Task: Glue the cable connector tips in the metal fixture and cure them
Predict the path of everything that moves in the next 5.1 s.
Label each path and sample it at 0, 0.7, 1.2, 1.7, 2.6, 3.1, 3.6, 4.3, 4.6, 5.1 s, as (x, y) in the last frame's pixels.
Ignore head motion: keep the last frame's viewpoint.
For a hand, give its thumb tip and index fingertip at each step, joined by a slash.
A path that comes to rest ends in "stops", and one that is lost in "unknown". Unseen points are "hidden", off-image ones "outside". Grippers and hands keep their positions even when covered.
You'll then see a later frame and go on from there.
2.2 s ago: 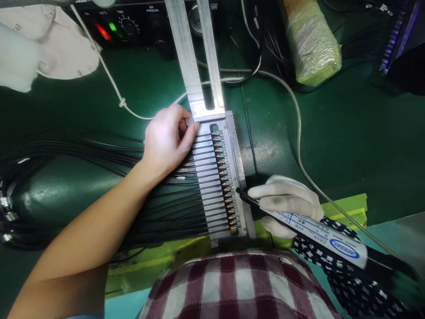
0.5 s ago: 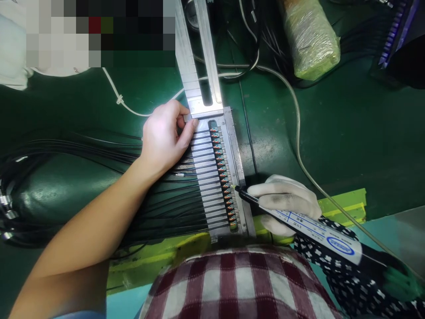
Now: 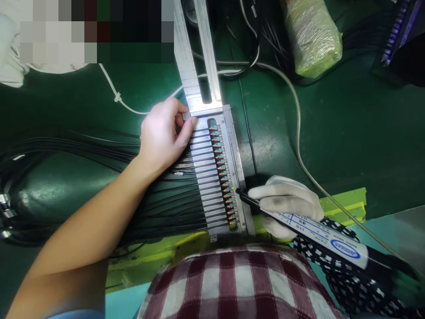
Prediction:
black glue syringe with white label: (325, 237) (323, 234) (337, 251) (325, 245) (326, 246) (324, 241) (335, 255) (328, 256) stops
right hand: (261, 213)/(261, 210) (259, 210)/(260, 209) (264, 217)/(267, 214) (259, 218)/(261, 214) (260, 219)/(262, 216) (259, 216)/(262, 214) (265, 225)/(268, 220) (262, 227)/(264, 223) stops

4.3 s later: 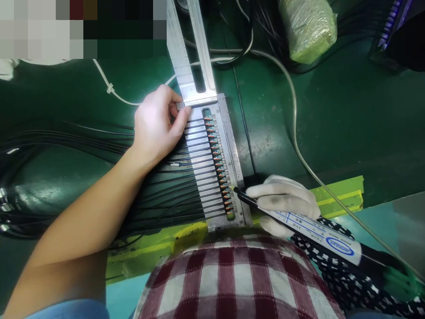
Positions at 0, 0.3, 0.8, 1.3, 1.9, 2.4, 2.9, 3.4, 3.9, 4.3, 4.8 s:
black glue syringe with white label: (321, 236) (324, 238) (323, 237) (321, 233) (339, 250) (322, 244) (325, 247) (325, 247) (324, 244) (322, 241) (324, 254)
right hand: (257, 212)/(259, 208) (258, 214)/(260, 211) (259, 214)/(260, 209) (256, 209)/(259, 206) (267, 220)/(267, 216) (259, 218)/(260, 215) (261, 221)/(262, 219) (261, 219)/(262, 218) (260, 218)/(261, 216) (260, 218)/(261, 214) (263, 227)/(262, 223)

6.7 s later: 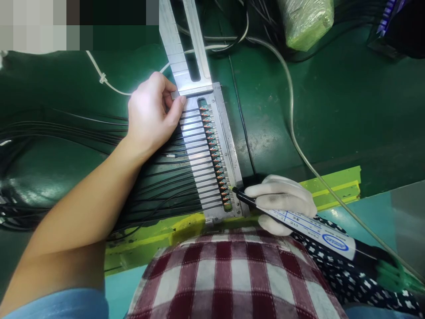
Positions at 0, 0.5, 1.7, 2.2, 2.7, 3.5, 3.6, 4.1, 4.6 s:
black glue syringe with white label: (316, 232) (321, 245) (323, 246) (321, 243) (332, 262) (324, 258) (324, 258) (324, 257) (322, 254)
right hand: (256, 212)/(257, 207) (259, 223)/(259, 216) (261, 227)/(262, 217) (259, 224)/(261, 214) (266, 230)/(267, 227) (263, 232)/(262, 227) (263, 232)/(263, 227) (263, 229)/(263, 224) (264, 229)/(264, 224)

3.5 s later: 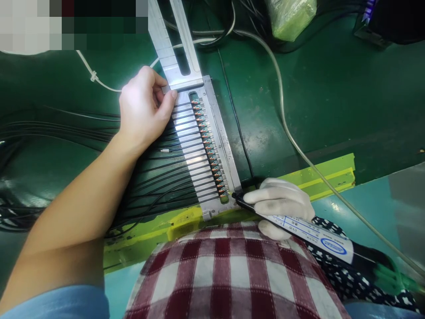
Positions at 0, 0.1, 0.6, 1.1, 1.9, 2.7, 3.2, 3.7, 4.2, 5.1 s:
black glue syringe with white label: (315, 237) (316, 237) (316, 236) (314, 233) (316, 241) (316, 239) (316, 239) (316, 241) (317, 242) (401, 92)
tape-wrapped yellowish syringe sleeve: (291, 17) (291, 17) (291, 17) (291, 17) (291, 17) (291, 17) (291, 17) (291, 17) (291, 17) outside
left hand: (171, 98)/(164, 90) (171, 98)/(165, 91) (172, 97)/(164, 90) (171, 99)/(166, 91) (174, 98)/(165, 90) (173, 98)/(164, 90) (173, 97)/(163, 89) (184, 95)/(161, 89) (180, 95)/(161, 88) (308, 51)/(326, 0)
right hand: (257, 218)/(256, 212) (257, 218)/(257, 213) (258, 215)/(256, 209) (258, 215)/(258, 209) (258, 223)/(257, 216) (258, 223)/(257, 215) (259, 223)/(258, 213) (259, 224)/(257, 215) (258, 225)/(256, 216) outside/(404, 73)

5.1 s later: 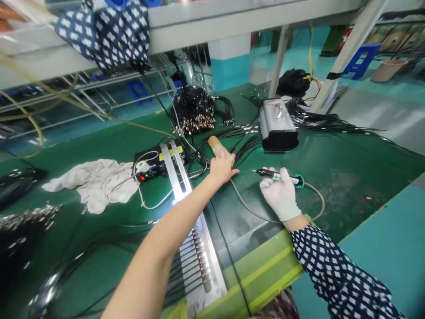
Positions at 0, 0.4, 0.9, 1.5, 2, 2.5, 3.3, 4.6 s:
black glue syringe with white label: (282, 177) (285, 178) (240, 198) (228, 193) (210, 179) hidden hidden hidden
hinged metal fixture with black cables: (201, 261) (201, 261) (201, 261) (201, 261) (201, 261) (201, 261) (114, 290) (179, 248)
tape-wrapped yellowish syringe sleeve: (218, 149) (183, 198) (179, 261) (183, 265) (201, 232) (218, 152) (222, 154) (222, 154)
left hand: (237, 169)/(234, 155) (169, 232)/(161, 221) outside/(143, 295) outside/(150, 289) (179, 300)/(181, 266) (172, 239)/(167, 222) (177, 237)/(171, 221) outside/(176, 291)
right hand: (282, 165)/(275, 171) (294, 166)/(277, 171) (240, 187)/(226, 197) (214, 199)/(196, 199) (210, 223)/(202, 213) (213, 155)/(217, 142) (140, 130)/(150, 129) (218, 241)/(204, 242)

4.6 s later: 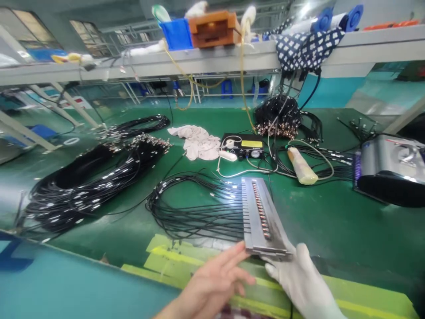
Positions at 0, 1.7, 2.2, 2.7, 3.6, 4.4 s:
hinged metal fixture with black cables: (261, 215) outside outside stops
silver and black UV curing lamp: (393, 168) (393, 168) (393, 168) outside outside outside
left hand: (236, 283)/(246, 243) (303, 218)/(294, 216) (268, 193)/(261, 197) stops
right hand: (293, 234)/(267, 227) outside outside outside outside outside

